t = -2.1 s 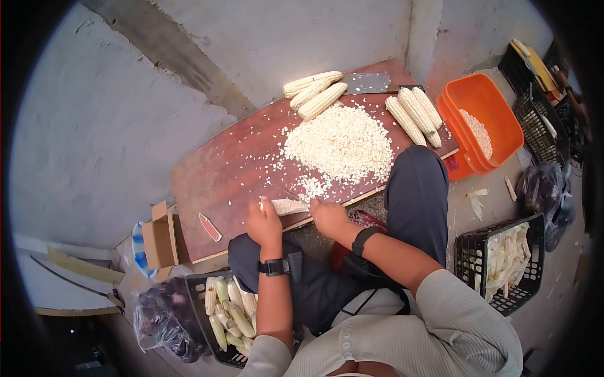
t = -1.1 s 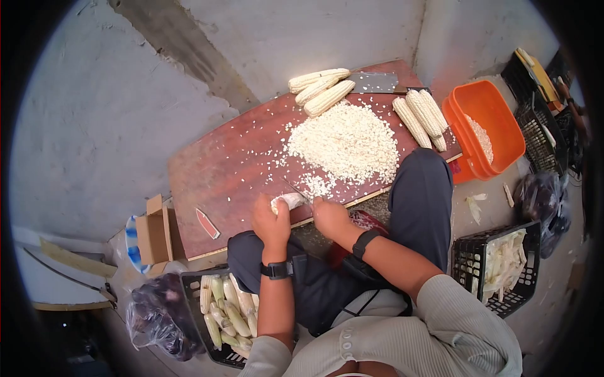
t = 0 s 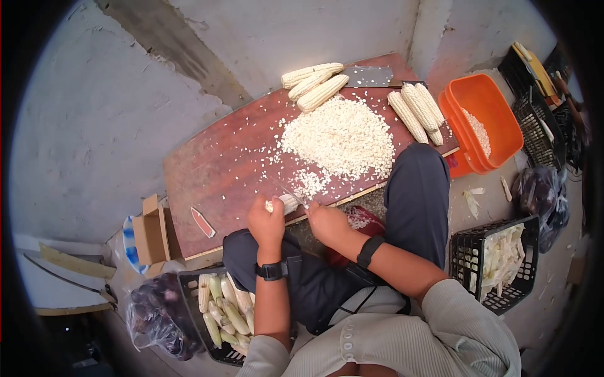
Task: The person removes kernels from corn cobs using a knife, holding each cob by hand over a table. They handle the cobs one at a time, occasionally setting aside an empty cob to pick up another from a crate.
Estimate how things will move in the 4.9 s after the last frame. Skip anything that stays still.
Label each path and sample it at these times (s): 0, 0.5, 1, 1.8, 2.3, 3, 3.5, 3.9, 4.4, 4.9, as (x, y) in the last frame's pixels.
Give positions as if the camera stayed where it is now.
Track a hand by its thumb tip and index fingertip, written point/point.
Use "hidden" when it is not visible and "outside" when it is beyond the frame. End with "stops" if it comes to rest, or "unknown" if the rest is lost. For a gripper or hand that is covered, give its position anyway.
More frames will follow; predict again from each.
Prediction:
small kitchen knife: (294, 196) (308, 194) (295, 205) (299, 205) (307, 195) (302, 207) (298, 192) (305, 202) (299, 194) (303, 196)
right hand: (308, 214)/(315, 212) (314, 207)/(319, 205) (310, 222)/(317, 221) (315, 224)/(321, 222) (320, 210)/(322, 208) (315, 221)/(321, 221) (312, 206)/(316, 204) (313, 220)/(321, 216) (311, 208)/(313, 206) (316, 211)/(320, 208)

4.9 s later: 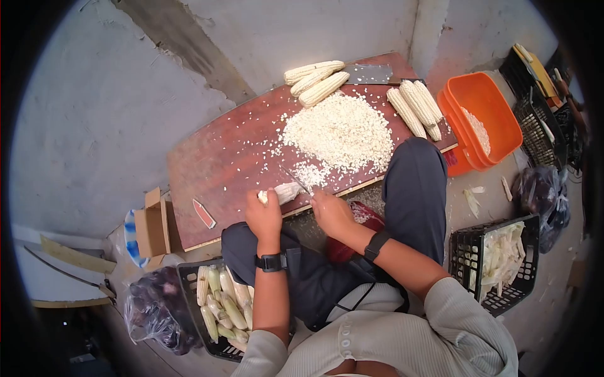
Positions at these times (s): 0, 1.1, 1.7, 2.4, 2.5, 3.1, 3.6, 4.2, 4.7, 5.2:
partly shelled white corn cob: (281, 193) (281, 193) (281, 190) (281, 193) (278, 192) (279, 187) (282, 190) (278, 189) (292, 164) (276, 192)
small kitchen knife: (302, 186) (309, 187) (293, 193) (297, 179) (296, 188) (292, 183) (300, 195) (300, 182) (305, 144) (276, 170)
left hand: (270, 188)/(262, 194) (268, 191)/(262, 197) (271, 188)/(265, 195) (269, 190)/(262, 196) (266, 188)/(261, 197) (268, 182)/(261, 189) (273, 186)/(265, 190) (265, 186)/(260, 192) (289, 190)/(276, 180) (271, 191)/(263, 185)
right hand: (315, 201)/(319, 198) (321, 203)/(323, 198) (308, 207)/(312, 206) (307, 194)/(316, 193) (308, 202)/(317, 200) (310, 198)/(312, 195) (310, 210)/(316, 210) (308, 194)/(312, 193) (290, 178)/(301, 181) (282, 205)/(285, 182)

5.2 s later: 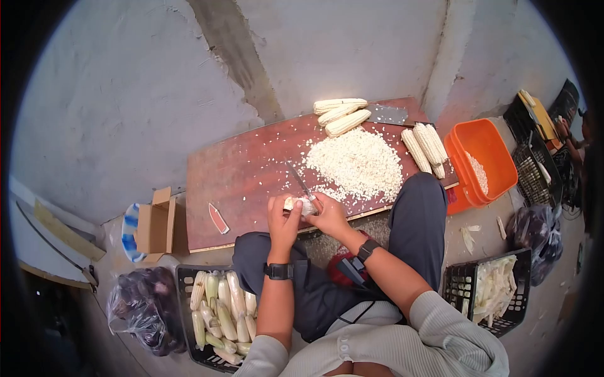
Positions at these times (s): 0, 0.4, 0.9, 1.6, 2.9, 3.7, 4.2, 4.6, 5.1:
small kitchen knife: (303, 186) (316, 193) (313, 213) (305, 206) (317, 207) (320, 209) (318, 214) (309, 209) (314, 209)
left hand: (299, 202)/(292, 196) (299, 198)/(287, 202) (298, 195)/(289, 202) (295, 199)/(287, 205) (289, 197)/(281, 204) (297, 198)/(289, 201) (300, 199)/(292, 206) stops
right hand: (304, 217)/(308, 197) (327, 209)/(332, 209) (321, 228)/(328, 229) (317, 220)/(318, 220) (330, 220)/(334, 220) (331, 224)/(332, 221) (326, 230)/(333, 228) (321, 223)/(323, 222) (326, 225)/(330, 227)

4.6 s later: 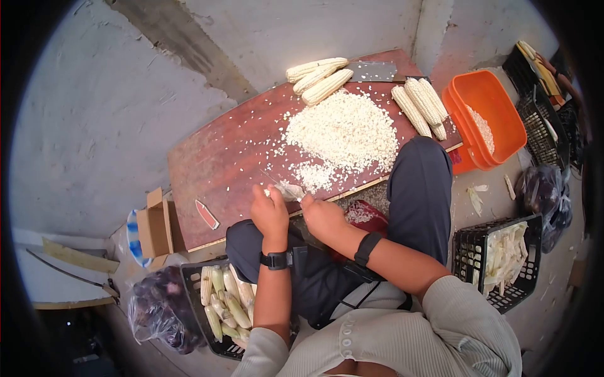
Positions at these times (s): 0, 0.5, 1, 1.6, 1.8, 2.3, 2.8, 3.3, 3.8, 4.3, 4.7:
small kitchen knife: (293, 194) (296, 196) (300, 196) (306, 181) (309, 194) (298, 193) (314, 181) (302, 199) (300, 187) (305, 200) (303, 189)
right hand: (308, 208)/(310, 207) (311, 213)/(317, 213) (313, 212)/(320, 211) (316, 193)/(324, 192) (316, 208)/(324, 207) (310, 206)/(313, 205) (320, 195)/(323, 199) (317, 213)/(319, 211) (306, 194)/(313, 206) (317, 212)/(324, 212) (311, 199)/(315, 198)

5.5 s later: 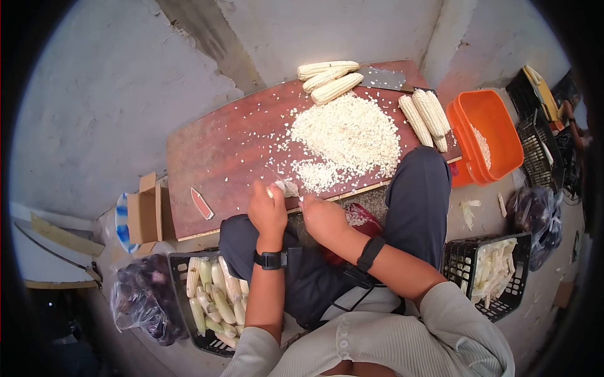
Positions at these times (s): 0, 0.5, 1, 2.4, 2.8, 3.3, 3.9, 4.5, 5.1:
small kitchen knife: (293, 193) (306, 183) (308, 191) (280, 188) (294, 179) (288, 191) (304, 174) (290, 189) (304, 191)
left hand: (272, 186)/(266, 194) (271, 184)/(266, 189) (284, 184)/(278, 190) (272, 182)/(267, 190) (267, 187)/(263, 194) (274, 181)/(267, 190) (268, 185)/(262, 194) (278, 181)/(271, 188) (274, 185)/(266, 191)
right hand: (303, 208)/(310, 208) (311, 192)/(318, 194) (321, 206)/(323, 204) (293, 202)/(297, 201) (303, 194)/(309, 195) (304, 208)/(307, 205) (307, 189)/(314, 191) (305, 202)/(308, 200) (317, 206)/(322, 203)

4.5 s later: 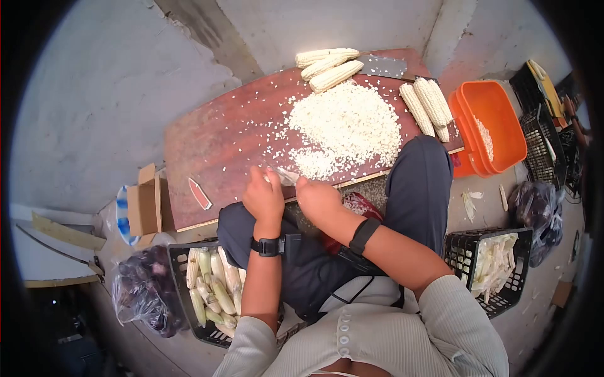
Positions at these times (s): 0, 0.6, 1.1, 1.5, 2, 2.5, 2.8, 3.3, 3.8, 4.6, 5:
partly shelled white corn cob: (283, 177) (282, 181) (291, 179) (288, 178) (284, 169) (279, 176) (269, 168) (279, 177) (272, 175) (277, 174) (281, 171)
small kitchen knife: (288, 178) (302, 180) (308, 179) (294, 180) (296, 186) (288, 190) (302, 189) (309, 177) (312, 174) (293, 181) (295, 181)
left hand: (275, 170)/(268, 177) (270, 174)/(263, 180) (284, 171)/(277, 178) (275, 175)/(269, 178) (277, 169)/(271, 174) (263, 171)/(261, 177) (275, 168)/(273, 174) (301, 187)/(278, 174) (273, 181)/(262, 173) (267, 171)/(259, 172) (274, 167)/(265, 171)
right hand: (303, 192)/(306, 189) (315, 195)/(319, 192) (317, 192)/(322, 190) (309, 196)/(318, 195) (313, 202)/(316, 201) (303, 205)/(309, 206) (313, 202)/(315, 200) (318, 193)/(325, 194) (321, 191)/(328, 193) (309, 198)/(317, 197) (311, 200)/(315, 197)

